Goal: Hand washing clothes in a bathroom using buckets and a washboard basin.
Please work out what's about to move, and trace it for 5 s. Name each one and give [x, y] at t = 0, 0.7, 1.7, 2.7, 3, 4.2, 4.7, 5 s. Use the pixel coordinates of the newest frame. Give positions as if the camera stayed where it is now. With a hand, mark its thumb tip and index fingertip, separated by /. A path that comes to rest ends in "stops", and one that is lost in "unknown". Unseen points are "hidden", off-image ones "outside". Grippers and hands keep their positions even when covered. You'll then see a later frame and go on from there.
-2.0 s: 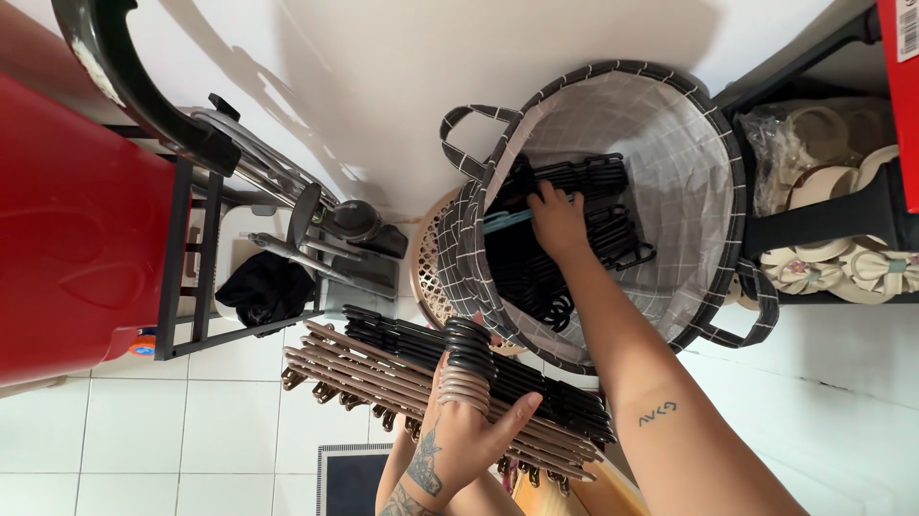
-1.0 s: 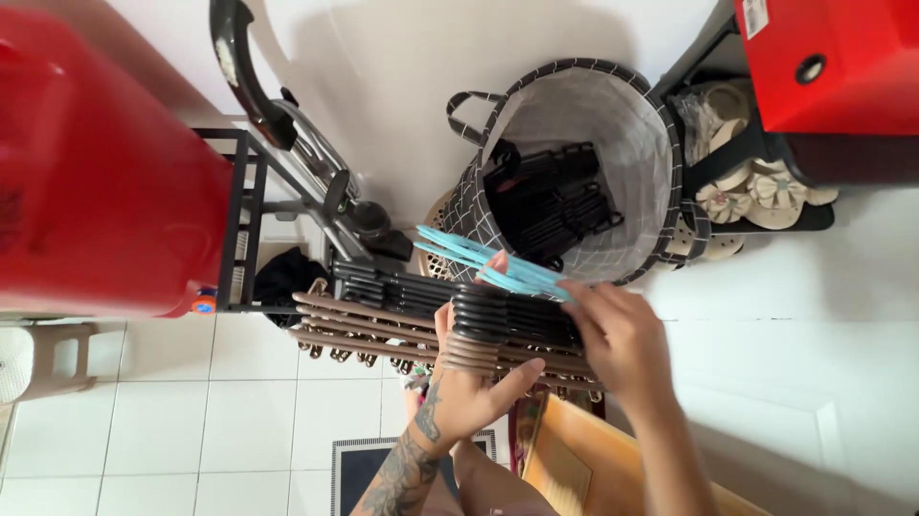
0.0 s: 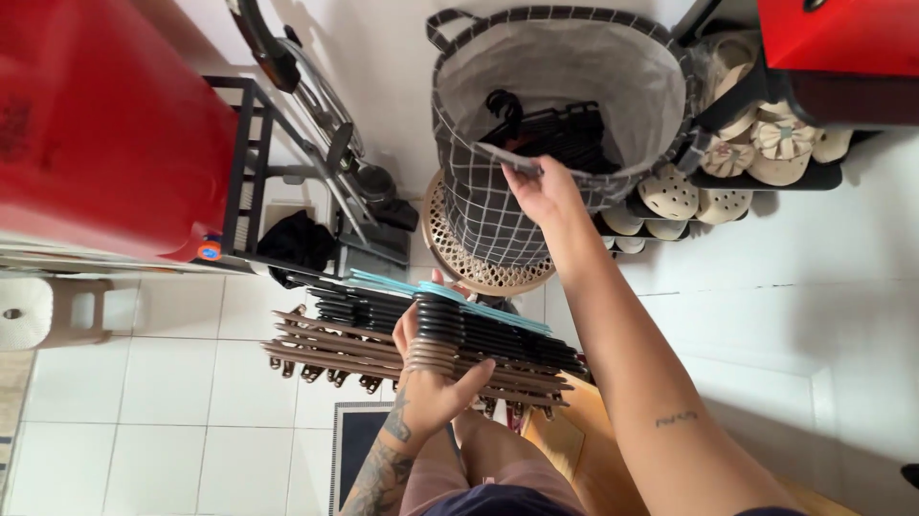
bunch of brown and black hangers: [428, 347] [439, 408] outside outside outside outside outside outside
light blue hangers: [448, 301] [466, 373] outside outside outside outside outside outside
gray checkered fabric hamper: [553, 129] [524, 169] stops
left hand: [488, 372]/[464, 303] [476, 481]/[501, 417] outside outside outside outside outside outside
right hand: [534, 157]/[524, 156] [447, 454]/[499, 393] outside outside outside outside outside outside

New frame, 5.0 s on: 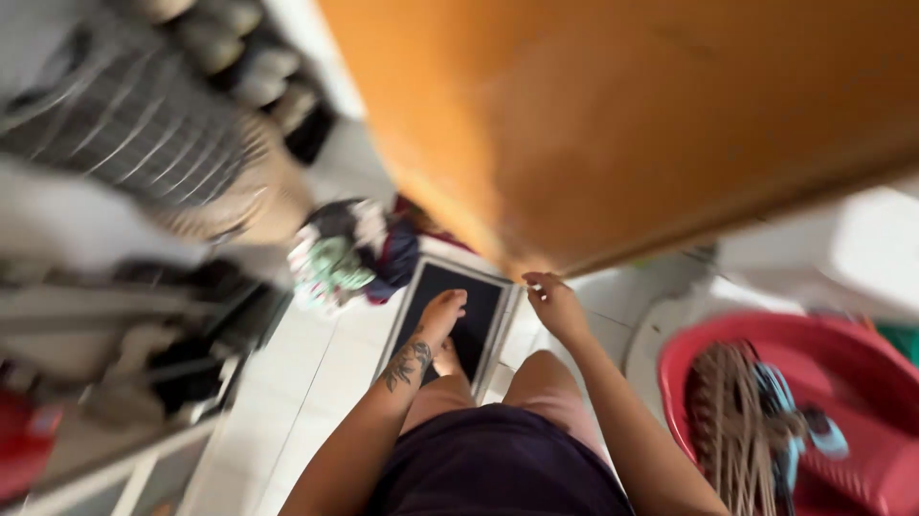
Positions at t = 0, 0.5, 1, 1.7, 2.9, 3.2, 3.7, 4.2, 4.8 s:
bundle of mixed clothes: [352, 254] [352, 254] [352, 254] [360, 257] [149, 82] outside outside [129, 97] [133, 112]
left hand: [462, 296]/[466, 295] [332, 314]/[343, 313] [303, 265]/[308, 272] [336, 276]/[336, 287] [116, 120]/[166, 142] outside outside [157, 165]/[166, 166] [151, 160]/[153, 159]
right hand: [531, 291]/[526, 278] [403, 247]/[399, 243] [404, 247]/[413, 250] [375, 221]/[397, 211] [177, 53]/[172, 62] outside/[109, 10] outside [151, 62]/[160, 46] [64, 4]/[95, 10]

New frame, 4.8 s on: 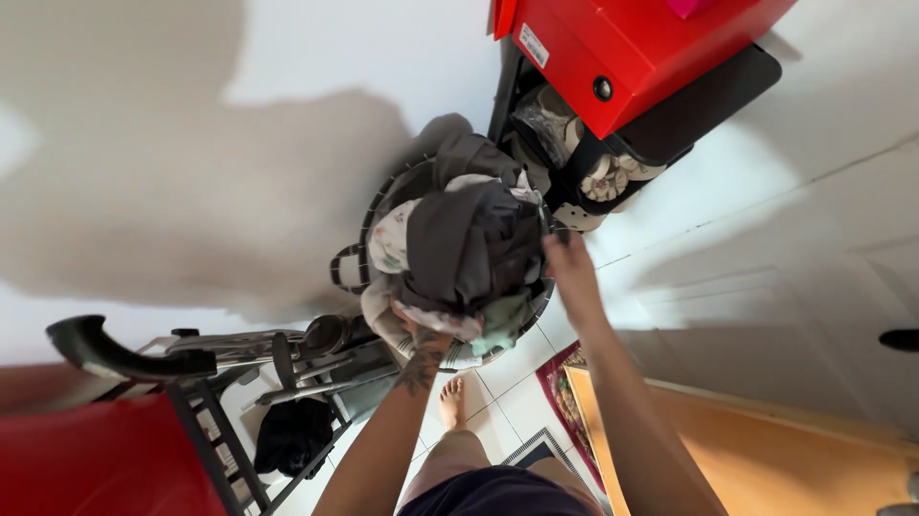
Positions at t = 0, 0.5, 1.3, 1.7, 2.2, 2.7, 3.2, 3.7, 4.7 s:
gray checkered fabric hamper: [452, 265] [467, 265] [461, 238] [455, 239] [446, 246] [447, 226] [447, 226] hidden hidden
bundle of mixed clothes: [459, 251] [472, 259] [443, 235] [445, 232] [456, 242] [494, 272] hidden hidden hidden
left hand: [447, 303]/[443, 295] [378, 298]/[359, 296] [356, 269]/[345, 279] [474, 294]/[461, 245] [515, 298]/[513, 289] [609, 368]/[610, 353] outside outside outside
right hand: [549, 240]/[548, 231] [493, 285]/[550, 233] [585, 209]/[577, 215] [595, 219]/[589, 211] [599, 241]/[595, 225] [679, 390]/[661, 375] outside outside outside

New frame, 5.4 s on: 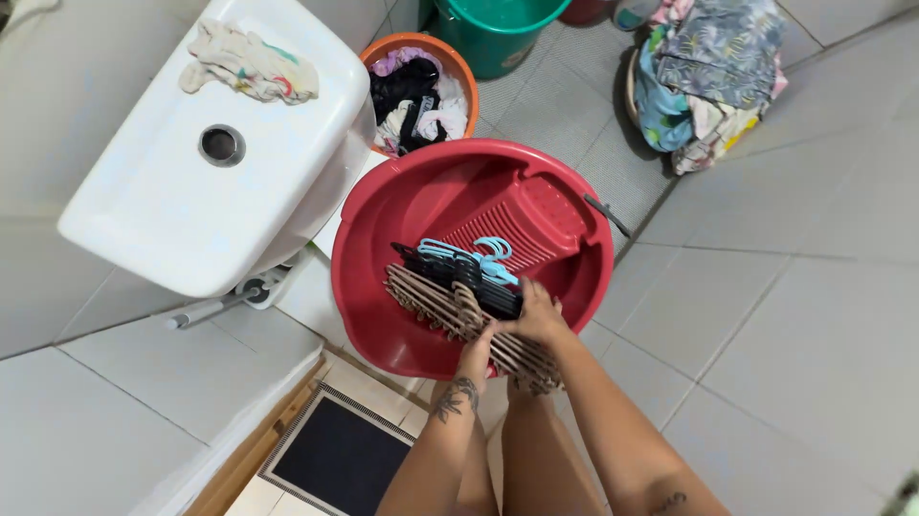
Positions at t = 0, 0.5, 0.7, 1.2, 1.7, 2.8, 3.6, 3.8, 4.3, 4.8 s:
bunch of brown and black hangers: [471, 312] [463, 305] [455, 308] [506, 312] [509, 266] [661, 56] [801, 71] [784, 79] [766, 63] [736, 77]
light blue hangers: [471, 261] [461, 267] [454, 264] [475, 234] [502, 150] outside outside [904, 17] [857, 16] [804, 46]
left hand: [492, 321]/[488, 329] [485, 307]/[479, 318] [476, 312]/[477, 321] [422, 344]/[441, 350] [399, 255]/[457, 227] [587, 52]/[622, 43] [839, 53]/[735, 41] [821, 60]/[729, 59] [791, 40]/[721, 54] [732, 70]/[727, 48]
right hand: [494, 330]/[526, 273] [493, 346]/[501, 283] [495, 326]/[496, 282] [539, 306]/[535, 262] [560, 299]/[543, 259] [729, 56]/[703, 45] [837, 44]/[849, 59] [812, 51]/[823, 81] [768, 50]/[809, 75] [710, 85]/[716, 102]

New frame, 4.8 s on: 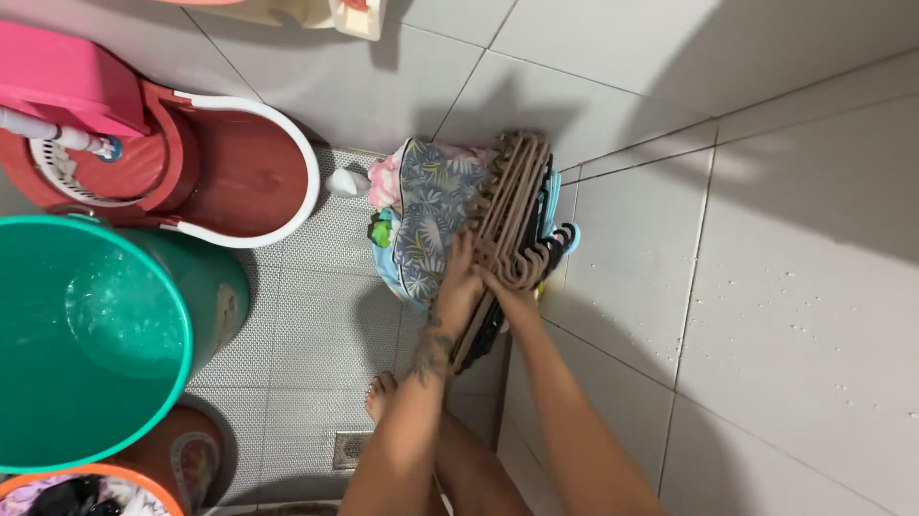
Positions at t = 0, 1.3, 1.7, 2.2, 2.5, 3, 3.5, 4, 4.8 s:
bunch of brown and black hangers: [505, 247] [511, 241] [520, 249] [533, 251] [547, 243] stops
light blue hangers: [553, 222] [561, 242] [594, 303] [549, 327] [497, 200] [489, 229] [413, 339] hidden hidden
left hand: [486, 281]/[472, 233] [524, 281]/[488, 221] [545, 284]/[510, 231] [498, 272]/[490, 256] [466, 247]/[463, 236] [482, 289]/[472, 277] outside/[241, 512] outside outside
right hand: [480, 273]/[503, 267] [545, 276]/[546, 270] [577, 333]/[570, 336] [538, 392]/[538, 380] [493, 252]/[491, 246] [505, 285]/[505, 269] [259, 457]/[251, 447] outside outside

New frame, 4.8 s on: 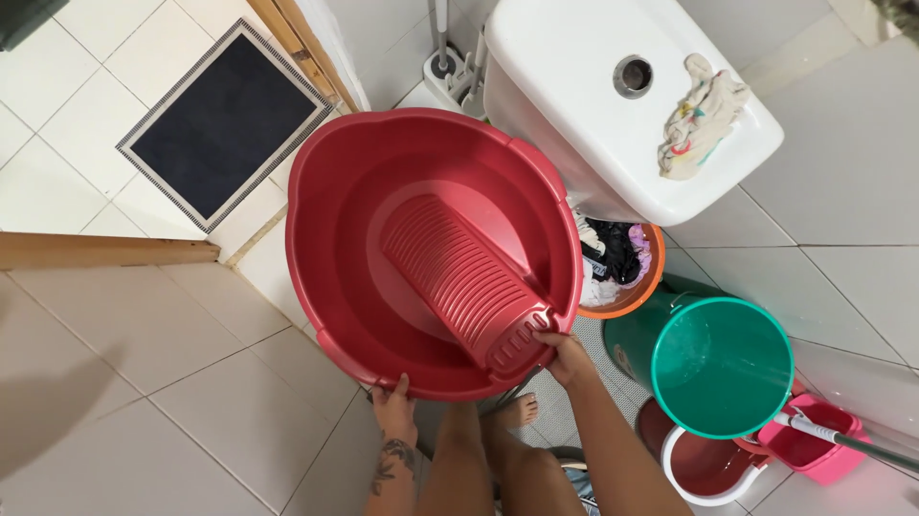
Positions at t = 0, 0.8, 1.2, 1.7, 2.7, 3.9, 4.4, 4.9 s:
red washboard basin: [434, 254] [385, 260] stops
small orange basin of laundry: [615, 261] [615, 261] [615, 261] [615, 261] [575, 309] [562, 345] stops
small white garment: [596, 290] [596, 290] [581, 282] [580, 284] [592, 353] [592, 353] hidden hidden
small black garment: [617, 247] [617, 247] [617, 247] [617, 247] [617, 247] [569, 377] [601, 361] [619, 366]
left hand: [403, 375]/[386, 366] [625, 397]/[607, 393] [576, 310]/[570, 284] [570, 291]/[560, 279] [503, 347]/[507, 336] [540, 341]/[545, 342] [580, 358]/[579, 356] [583, 343]/[597, 362]
right hand: [537, 332]/[532, 321] [618, 350]/[612, 340] [587, 303]/[580, 288] [581, 299]/[583, 285] [618, 273]/[615, 260] [578, 411]/[584, 394] [599, 355]/[600, 350] [614, 352]/[618, 351]

